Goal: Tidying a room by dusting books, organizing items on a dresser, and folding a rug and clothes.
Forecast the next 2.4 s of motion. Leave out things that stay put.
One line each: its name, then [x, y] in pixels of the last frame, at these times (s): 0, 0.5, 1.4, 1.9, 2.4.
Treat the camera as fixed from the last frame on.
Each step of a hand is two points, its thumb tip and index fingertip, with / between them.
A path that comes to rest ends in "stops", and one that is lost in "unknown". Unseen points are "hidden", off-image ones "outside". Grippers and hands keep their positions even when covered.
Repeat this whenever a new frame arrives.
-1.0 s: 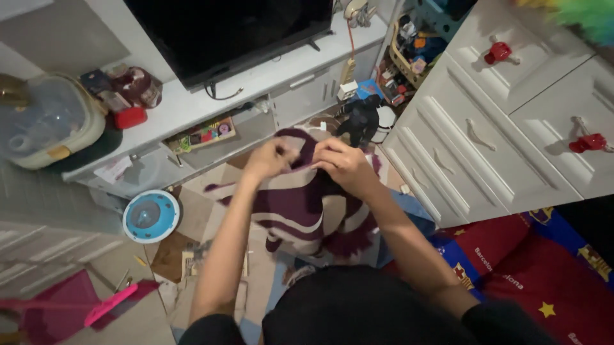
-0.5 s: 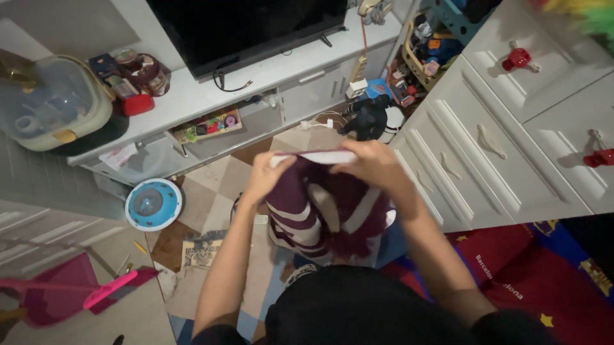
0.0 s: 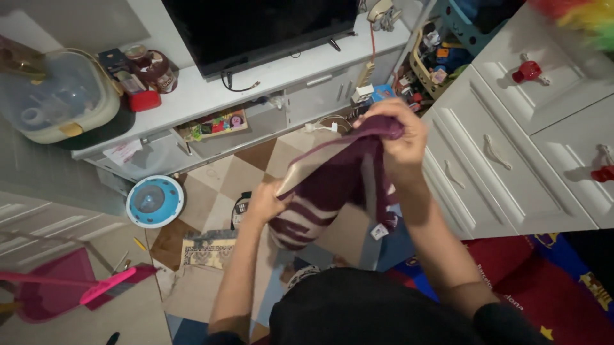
purple and cream fringed rug: [331, 182] [422, 180] [403, 158] [316, 217] [297, 221]
left hand: [294, 198]/[289, 188] [239, 225]/[238, 222] [292, 222]/[287, 219] [337, 157]/[337, 150] [334, 224]/[358, 207]
right hand: [378, 125]/[372, 115] outside [534, 43]/[541, 31] [383, 118]/[377, 114] [324, 186]/[314, 176]

